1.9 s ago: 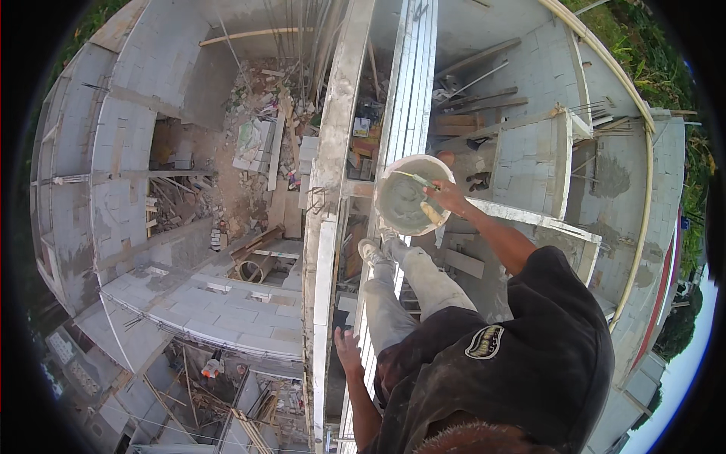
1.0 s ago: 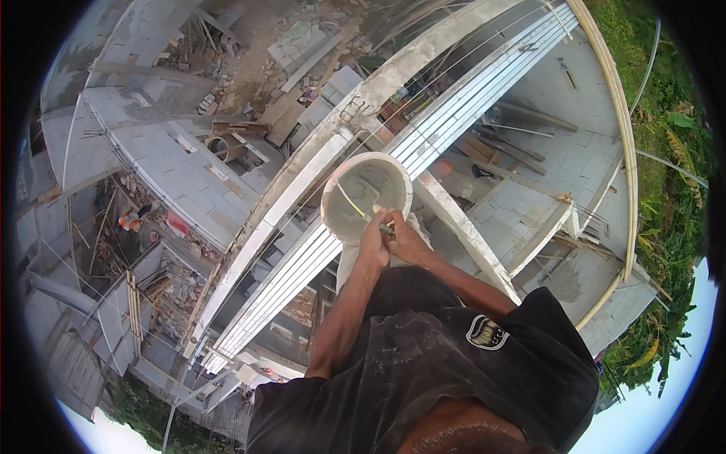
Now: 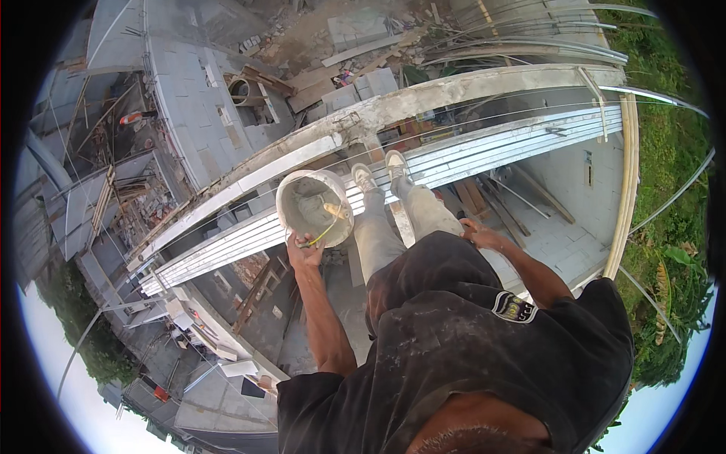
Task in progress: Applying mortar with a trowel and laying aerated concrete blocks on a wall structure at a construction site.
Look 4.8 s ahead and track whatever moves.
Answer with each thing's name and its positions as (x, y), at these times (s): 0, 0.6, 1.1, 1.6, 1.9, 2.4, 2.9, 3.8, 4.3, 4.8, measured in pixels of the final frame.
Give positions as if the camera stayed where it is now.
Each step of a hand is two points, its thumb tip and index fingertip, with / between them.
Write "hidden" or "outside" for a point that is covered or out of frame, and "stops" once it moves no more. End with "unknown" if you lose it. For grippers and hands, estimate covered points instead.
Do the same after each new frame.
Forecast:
mortar bucket with trowel inside: (314, 209) (345, 233) (363, 227) (358, 199) stops
left hand: (293, 231)/(296, 239) (335, 254)/(339, 259) (351, 247)/(355, 250) (360, 214)/(360, 215) (345, 219)/(347, 219) (351, 150)/(326, 155) (314, 152)/(307, 151) unknown
right hand: (460, 235)/(460, 223) (482, 193)/(485, 185) (516, 169)/(501, 157) (429, 130)/(414, 114) (356, 116)/(345, 99) (356, 117)/(340, 105) (436, 112)/(433, 103) (532, 136)/(539, 131) (535, 141)/(542, 135) (524, 141)/(529, 138)

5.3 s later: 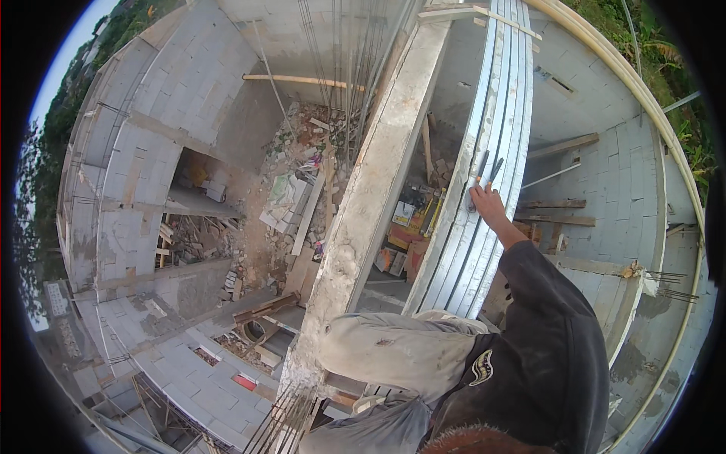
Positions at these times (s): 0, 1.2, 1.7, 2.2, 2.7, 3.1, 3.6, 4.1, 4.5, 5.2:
pincers with black and orange handles: (488, 174) outside outside outside outside outside outside (302, 355) (284, 353) (312, 367)
right hand: (481, 199)/(475, 189) (332, 438)/(326, 428) outside outside outside outside (342, 451)/outside (310, 345)/(309, 339) (293, 346)/(294, 341) (309, 353)/(312, 347)

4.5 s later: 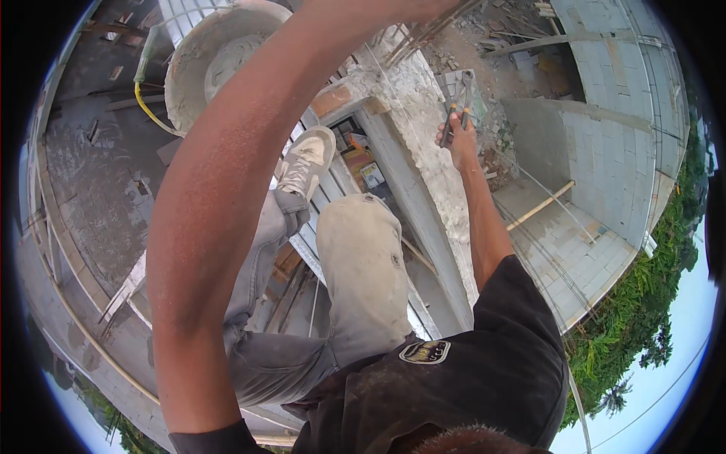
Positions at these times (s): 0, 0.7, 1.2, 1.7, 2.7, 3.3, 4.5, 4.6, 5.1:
pincers with black and orange handles: (457, 106) (416, 118) (383, 136) (380, 133) (392, 116) (398, 122) (422, 111) (450, 98) (462, 109)
right hand: (449, 117)/(449, 118) (430, 126)/(430, 131) (398, 137)/(401, 142) (400, 122)/(401, 124) (401, 117)/(408, 114) (405, 129)/(412, 129) (429, 129)/(431, 126) (444, 121)/(445, 117) (444, 125)/(442, 122)

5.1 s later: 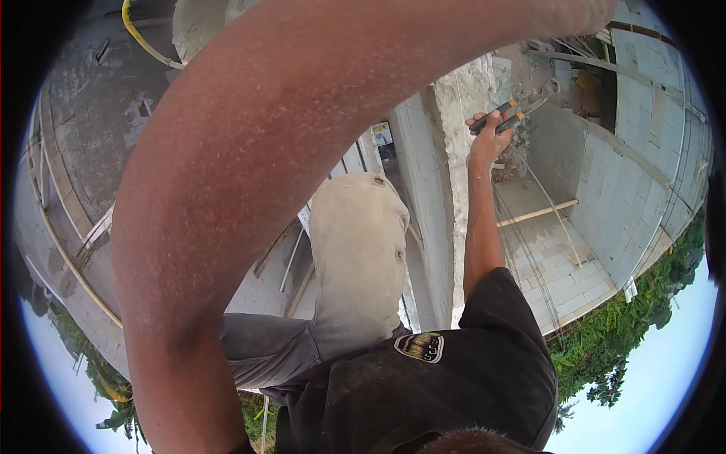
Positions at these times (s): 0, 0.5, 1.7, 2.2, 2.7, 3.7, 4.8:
pincers with black and orange handles: (514, 109) (510, 113) (552, 169) (402, 139) (422, 108) (429, 92) (427, 90)
left hand: outside outside outside (188, 369)/(74, 135) (174, 375)/(145, 313) (176, 365)/(152, 318) (175, 360)/(154, 320)
right hand: (491, 118)/(487, 114) (469, 112)/(463, 116) (520, 189)/(537, 177) (411, 162)/(423, 140) (419, 136)/(427, 124) (425, 117)/(427, 107) (424, 114)/(429, 111)

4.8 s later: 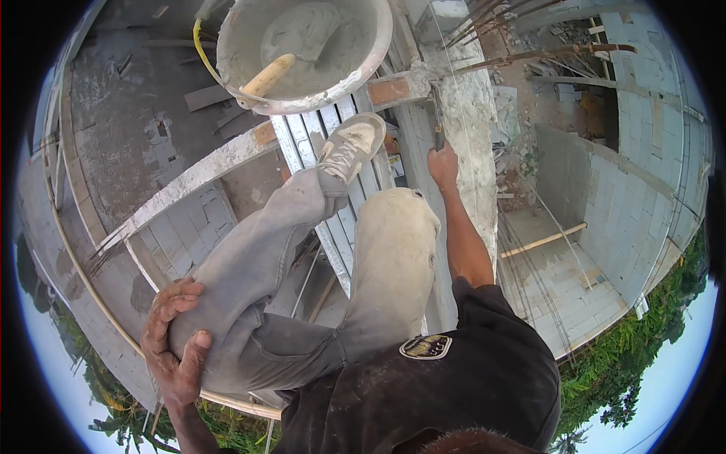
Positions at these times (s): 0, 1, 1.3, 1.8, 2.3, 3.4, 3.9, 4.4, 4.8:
pincers with black and orange handles: (437, 123) (435, 122) (431, 130) (452, 119) (194, 158) (239, 252) (221, 180) (234, 163) (235, 160)
left hand: (210, 340)/(193, 304) (211, 339)/(194, 305) (217, 342)/(198, 307) (249, 332)/(235, 281) (207, 152)/(218, 107) (251, 261)/(250, 255) (232, 167)/(230, 170) (239, 148)/(238, 155) (242, 145)/(243, 157)
right hand: (435, 145)/(439, 142) (429, 147)/(430, 149) (427, 157)/(426, 161) (453, 171)/(457, 157) (280, 241)/(283, 166) (532, 17)/(587, 17) (557, 38)/(595, 32) (579, 50)/(616, 49) (586, 53)/(618, 52)

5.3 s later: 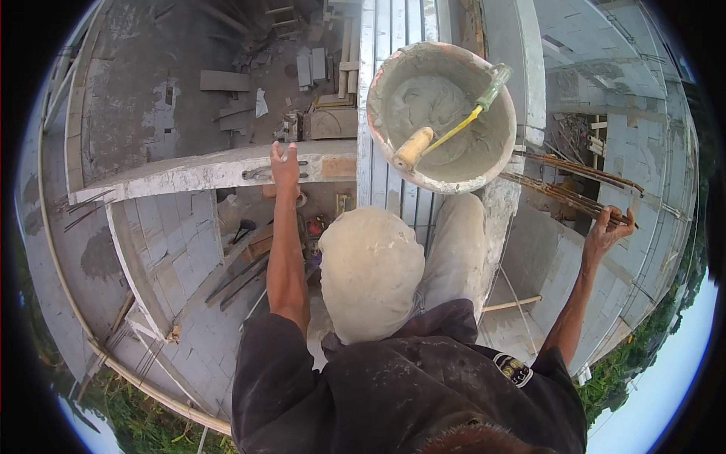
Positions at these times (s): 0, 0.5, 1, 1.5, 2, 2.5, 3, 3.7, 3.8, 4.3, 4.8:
mortar bucket with trowel inside: (441, 117) (441, 117) (453, 123) (445, 114) (464, 129) (462, 123) (461, 117) stops
left hand: (292, 143)/(279, 141) (441, 83)/(454, 25) (471, 119)/(474, 82) (446, 73)/(437, 38) (473, 121)/(477, 75) (508, 193)/(527, 161) (344, 160)/(323, 125) (329, 453)/(297, 408) outside/(283, 415) (168, 427)/(158, 383) (101, 385)/(102, 363)
right hand: (607, 207)/(625, 208) (602, 196)/(620, 198) (508, 219)/(549, 213) (453, 250)/(471, 228) (548, 247)/(560, 233) (587, 225)/(605, 210) (545, 310)/(574, 274) (506, 445)/(532, 425) (509, 445)/(534, 425) (648, 352)/(675, 301) (607, 321)/(611, 285)

